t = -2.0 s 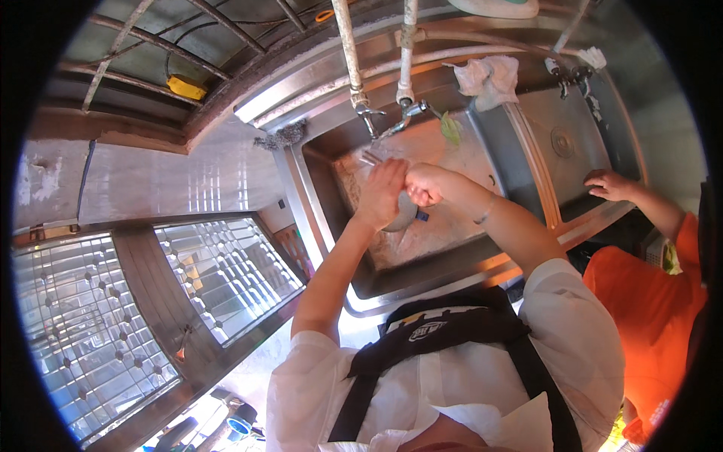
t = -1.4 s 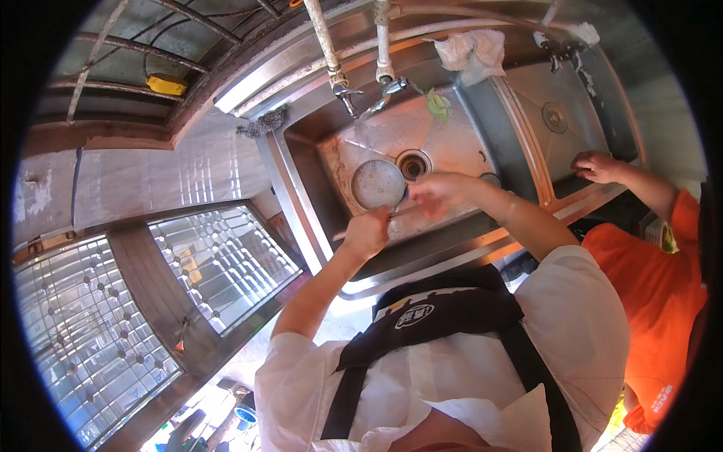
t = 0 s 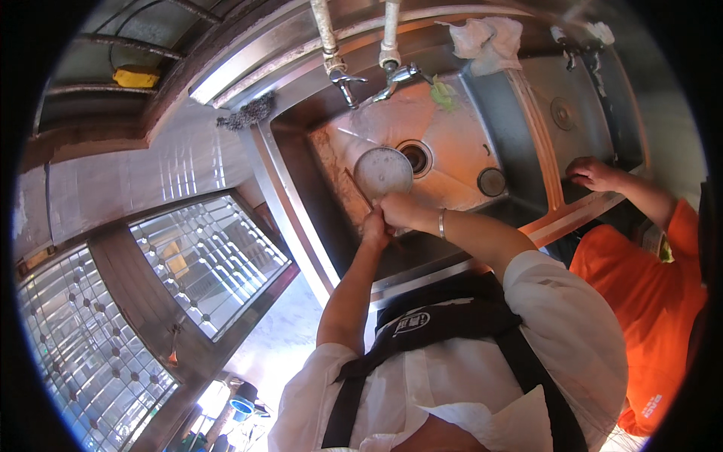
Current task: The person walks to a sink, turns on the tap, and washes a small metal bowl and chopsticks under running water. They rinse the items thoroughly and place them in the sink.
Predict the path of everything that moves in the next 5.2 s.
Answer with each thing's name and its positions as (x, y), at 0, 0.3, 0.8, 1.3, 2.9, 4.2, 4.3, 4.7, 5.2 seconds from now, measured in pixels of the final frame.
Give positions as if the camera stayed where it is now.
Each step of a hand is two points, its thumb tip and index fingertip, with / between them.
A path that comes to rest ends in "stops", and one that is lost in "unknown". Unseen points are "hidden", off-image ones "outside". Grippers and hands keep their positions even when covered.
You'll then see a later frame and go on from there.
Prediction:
blue metal bowl with handle: (383, 174) (391, 178) (409, 181) (423, 192) (409, 197) (374, 144) (360, 139) (355, 141) (377, 150)
pair of wooden chopsticks: (365, 198) (365, 188) (378, 181) (385, 177) (376, 180) (341, 155) (332, 158) (331, 157) (349, 163)
left hand: (380, 202)/(388, 208) (375, 195)/(382, 211) (379, 193)/(375, 205) (386, 198)/(380, 217) (380, 190)/(373, 204) (355, 156)/(363, 177) (348, 153)/(358, 174) (347, 153)/(358, 172) (358, 155)/(363, 178)
right hand: (385, 216)/(383, 210) (422, 198)/(414, 191) (431, 199)/(419, 192) (442, 177)/(435, 173) (421, 223)/(423, 209) (426, 207)/(431, 198) (426, 210)/(432, 201) stops

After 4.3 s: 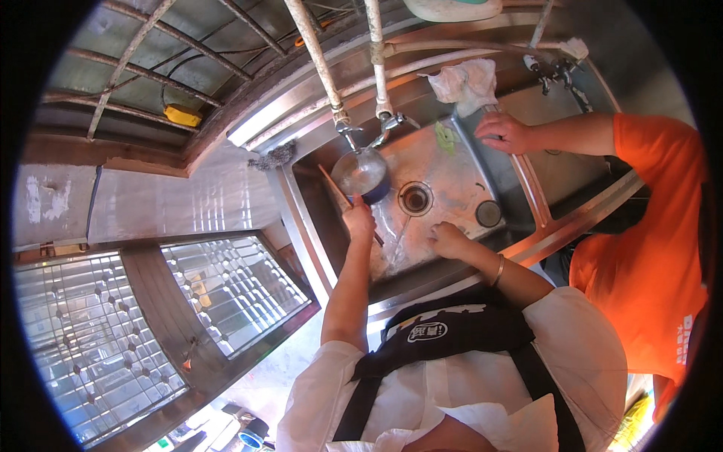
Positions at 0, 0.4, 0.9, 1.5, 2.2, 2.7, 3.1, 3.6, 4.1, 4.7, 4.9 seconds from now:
blue metal bowl with handle: (361, 177) (358, 180) (374, 186) (368, 181) (386, 196) (371, 215) (346, 190) (364, 168) (364, 173) (398, 205) (405, 205)
pair of wooden chopsticks: (343, 198) (343, 196) (358, 202) (350, 200) (396, 238) (354, 220) (330, 201) (340, 190) (343, 188) (369, 208) (372, 208)
left hand: (357, 193)/(366, 211) (357, 194)/(366, 210) (366, 195)/(370, 214) (362, 193)/(368, 212) (391, 229)/(382, 234) (367, 230)/(368, 242) (347, 208)/(355, 223) (358, 187)/(361, 205) (359, 192)/(363, 207) (383, 218)/(381, 235) (386, 219)/(384, 233)
right hand: (427, 241)/(433, 234) (426, 242)/(433, 234) (423, 244)/(429, 237) (429, 234)/(434, 233) (425, 199)/(424, 200) (390, 167)/(387, 158) (386, 160)/(402, 157) (394, 119)/(400, 114) (388, 123)/(395, 111) (417, 236)/(417, 233) (414, 242)/(408, 235)

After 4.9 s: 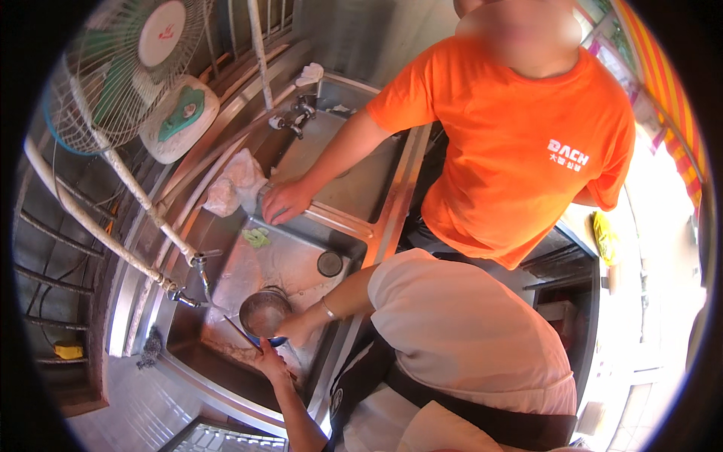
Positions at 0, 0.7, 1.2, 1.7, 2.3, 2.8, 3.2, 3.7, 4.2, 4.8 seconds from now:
blue metal bowl with handle: (265, 315) (257, 310) (278, 314) (266, 313) (275, 317) (271, 333) (270, 310) (276, 324) (275, 261) (226, 318)
pair of wooden chopsticks: (245, 337) (267, 334) (292, 358) (296, 333) (260, 350) (277, 334) (289, 322) (290, 353) (287, 379) (282, 417)
left hand: (261, 337)/(270, 348) (275, 337)/(274, 335) (285, 356)/(287, 334) (296, 343)/(290, 322) (253, 356)/(248, 346) (275, 323)/(269, 321) (293, 329)/(295, 317) (294, 340)/(298, 327) (267, 362)/(265, 350) (268, 408)/(266, 398)
right hand: (297, 336)/(289, 334) (279, 310)/(273, 300) (287, 291)/(266, 278) (280, 296)/(266, 272) (284, 293)/(262, 286) (275, 315)/(262, 299) (273, 288)/(268, 277) (278, 306)/(268, 293) (270, 273)/(256, 264) (237, 306)/(227, 301)

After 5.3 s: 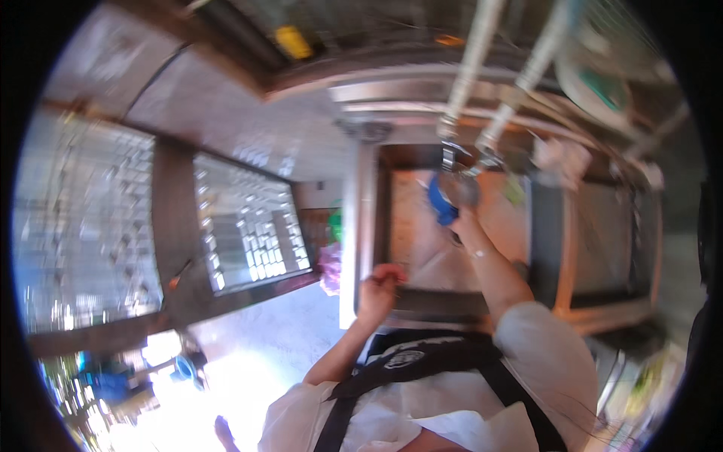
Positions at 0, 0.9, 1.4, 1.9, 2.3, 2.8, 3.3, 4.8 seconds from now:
blue metal bowl with handle: (452, 193) (446, 179) (454, 191) (449, 204) (454, 198) (444, 184) (445, 203) (450, 206)
pair of wooden chopsticks: hidden hidden hidden hidden (421, 274) (421, 250) (411, 273) (390, 217)
left hand: (391, 276)/(401, 270) (405, 278)/(411, 271) (404, 279)/(409, 271) (446, 237)/(439, 233) (457, 214)/(448, 221) (429, 196)/(432, 200) (434, 214)/(438, 218) (460, 227)/(451, 220)
right hand: (457, 189)/(451, 187) (454, 184)/(448, 186) (453, 198)/(436, 207) (457, 211)/(445, 214) (454, 210)/(446, 210) (450, 206)/(452, 191) (455, 198)/(458, 195) (458, 202)/(453, 190)

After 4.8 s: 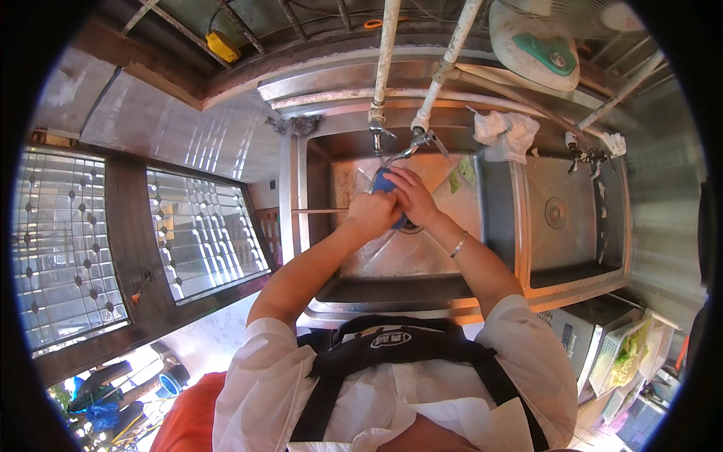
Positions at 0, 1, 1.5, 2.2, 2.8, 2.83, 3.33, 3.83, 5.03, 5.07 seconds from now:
blue metal bowl with handle: (387, 192) (381, 179) (373, 206) (400, 216) (380, 184) (386, 185) (465, 208) (391, 226) (443, 235) (443, 235)
pair of wooden chopsticks: (324, 210) hidden hidden (365, 230) (323, 272) (310, 271) (357, 273) (353, 287) (384, 165) (384, 167)
left hand: (398, 212)/(389, 206) (382, 178)/(371, 184) (375, 192)/(361, 198) (418, 255)/(414, 245) (363, 265)/(355, 251) (361, 263)/(351, 252) (357, 238)/(360, 233) (374, 235)/(379, 236) (380, 169)/(384, 173) (379, 171)/(384, 176)
right hand: (396, 187)/(390, 175) (413, 192)/(408, 193) (383, 164)/(381, 158) (409, 213)/(411, 209) (391, 190)/(397, 177) (396, 190)/(404, 179) (475, 215)/(472, 194) (414, 228)/(424, 209) (457, 253)/(464, 244) (456, 253)/(463, 244)

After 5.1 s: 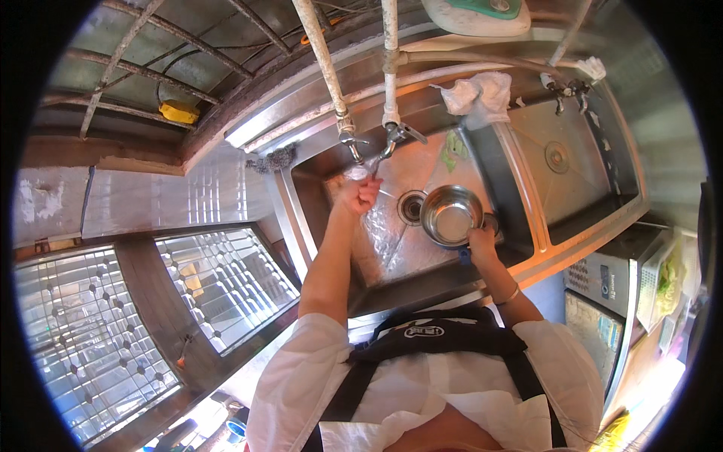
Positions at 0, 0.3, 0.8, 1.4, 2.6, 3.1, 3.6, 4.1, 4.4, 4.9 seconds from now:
blue metal bowl with handle: (452, 217) (443, 217) (442, 216) (402, 231) (373, 187) (383, 184) (404, 207) (417, 237) (420, 246) (429, 234)
pair of wooden chopsticks: (373, 171) (349, 186) (378, 224) (365, 238) (361, 260) (363, 261) (353, 261) (345, 269) (341, 226) (352, 221)
left hand: (370, 175)/(376, 179) (370, 173)/(373, 169) (392, 240)/(395, 248) (394, 253)/(395, 257) (378, 277)/(381, 279) (383, 278)/(383, 283) (374, 283)/(378, 282) (365, 294)/(369, 293) (363, 265)/(359, 265) (360, 266)/(352, 256)
right hand: (470, 231)/(474, 220) (460, 230)/(463, 217) (461, 227)/(467, 213) (421, 236)/(424, 225) (384, 182)/(387, 182) (395, 182)/(389, 186) (425, 207)/(414, 206) (453, 232)/(440, 237) (465, 243)/(449, 247) (480, 237)/(465, 235)

